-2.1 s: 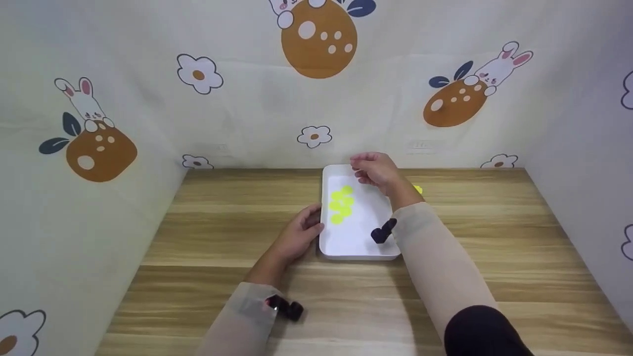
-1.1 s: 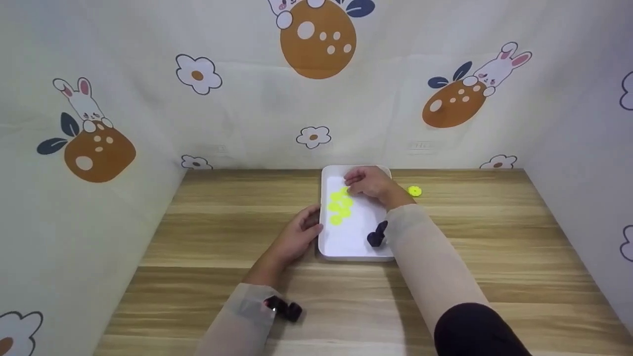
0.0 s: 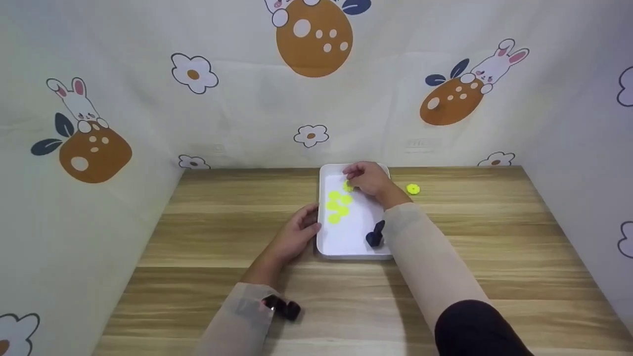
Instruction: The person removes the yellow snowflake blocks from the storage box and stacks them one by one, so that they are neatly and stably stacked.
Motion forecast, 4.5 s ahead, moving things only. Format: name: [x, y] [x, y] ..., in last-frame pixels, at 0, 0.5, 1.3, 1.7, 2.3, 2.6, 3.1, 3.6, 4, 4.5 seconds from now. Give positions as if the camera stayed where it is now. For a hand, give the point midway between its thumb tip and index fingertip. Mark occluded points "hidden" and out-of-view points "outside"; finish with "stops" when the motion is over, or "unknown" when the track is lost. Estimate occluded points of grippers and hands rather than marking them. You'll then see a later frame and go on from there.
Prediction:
yellow snowflake block: [348, 186] [342, 175] [383, 169] [400, 171] [412, 183] [414, 185] stops
right hand: [343, 182] [340, 169] [383, 164] [401, 167] [415, 177] [416, 180] [416, 184] [417, 184] [417, 181] [395, 171]

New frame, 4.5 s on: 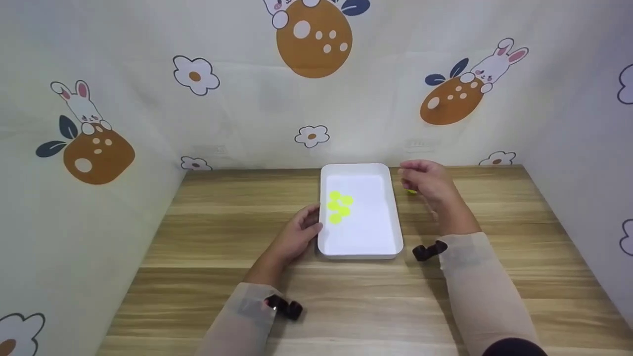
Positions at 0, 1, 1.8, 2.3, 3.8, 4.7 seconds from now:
yellow snowflake block: [347, 200] [347, 200] [347, 200] [347, 200] [349, 175] [391, 171]
right hand: [395, 171] [341, 178] [342, 190] [344, 197] [344, 176] [389, 170]

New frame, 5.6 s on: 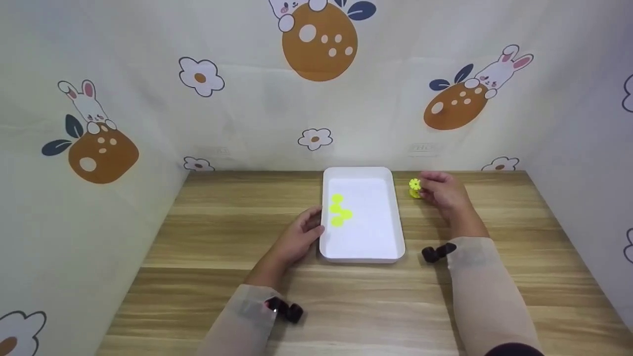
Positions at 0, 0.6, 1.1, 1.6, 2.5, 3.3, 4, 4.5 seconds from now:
right hand: [416, 180] [420, 187] [422, 186] [418, 176] [350, 171] [341, 197] [343, 213] [345, 214]

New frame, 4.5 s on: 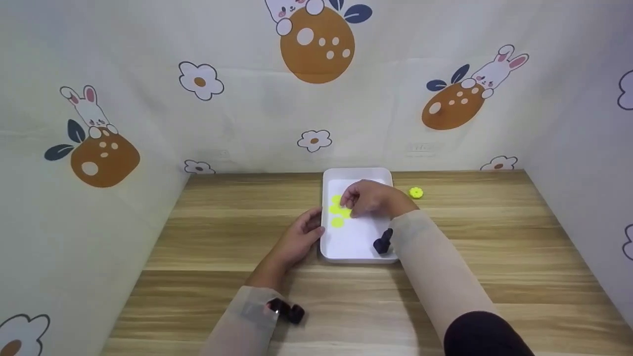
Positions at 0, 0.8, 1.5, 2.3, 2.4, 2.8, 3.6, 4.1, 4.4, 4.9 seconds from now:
yellow snowflake block: [347, 213] [349, 210] [352, 192] [400, 177] [405, 179] [415, 185] [416, 191] stops
right hand: [345, 215] [347, 214] [347, 190] [402, 175] [405, 176] [416, 183] [419, 188] [406, 174] [381, 175] [340, 177]

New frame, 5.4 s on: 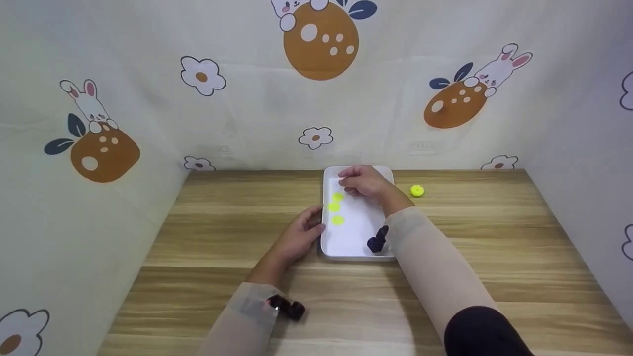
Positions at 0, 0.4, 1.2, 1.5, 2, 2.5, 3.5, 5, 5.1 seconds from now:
yellow snowflake block: [337, 197] [337, 197] [342, 195] [343, 193] [346, 173] [378, 164] [418, 182] [417, 190] [417, 190]
right hand: [336, 183] [335, 193] [338, 197] [339, 196] [342, 171] [377, 161] [418, 179] [421, 186] [421, 183]

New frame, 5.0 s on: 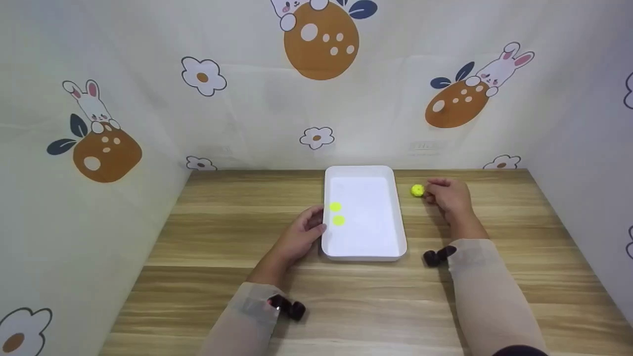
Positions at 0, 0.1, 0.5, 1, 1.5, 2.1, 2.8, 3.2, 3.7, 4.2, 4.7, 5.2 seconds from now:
yellow snowflake block: [335, 207] [335, 207] [335, 207] [335, 207] [335, 207] [335, 207] [335, 207] [335, 207] [338, 200] [339, 196] [346, 175] [383, 168]
right hand: [423, 186] [423, 183] [399, 170] [355, 171] [335, 176] [333, 193] [335, 207] [335, 209] [335, 200] [336, 193] [344, 174] [382, 165]

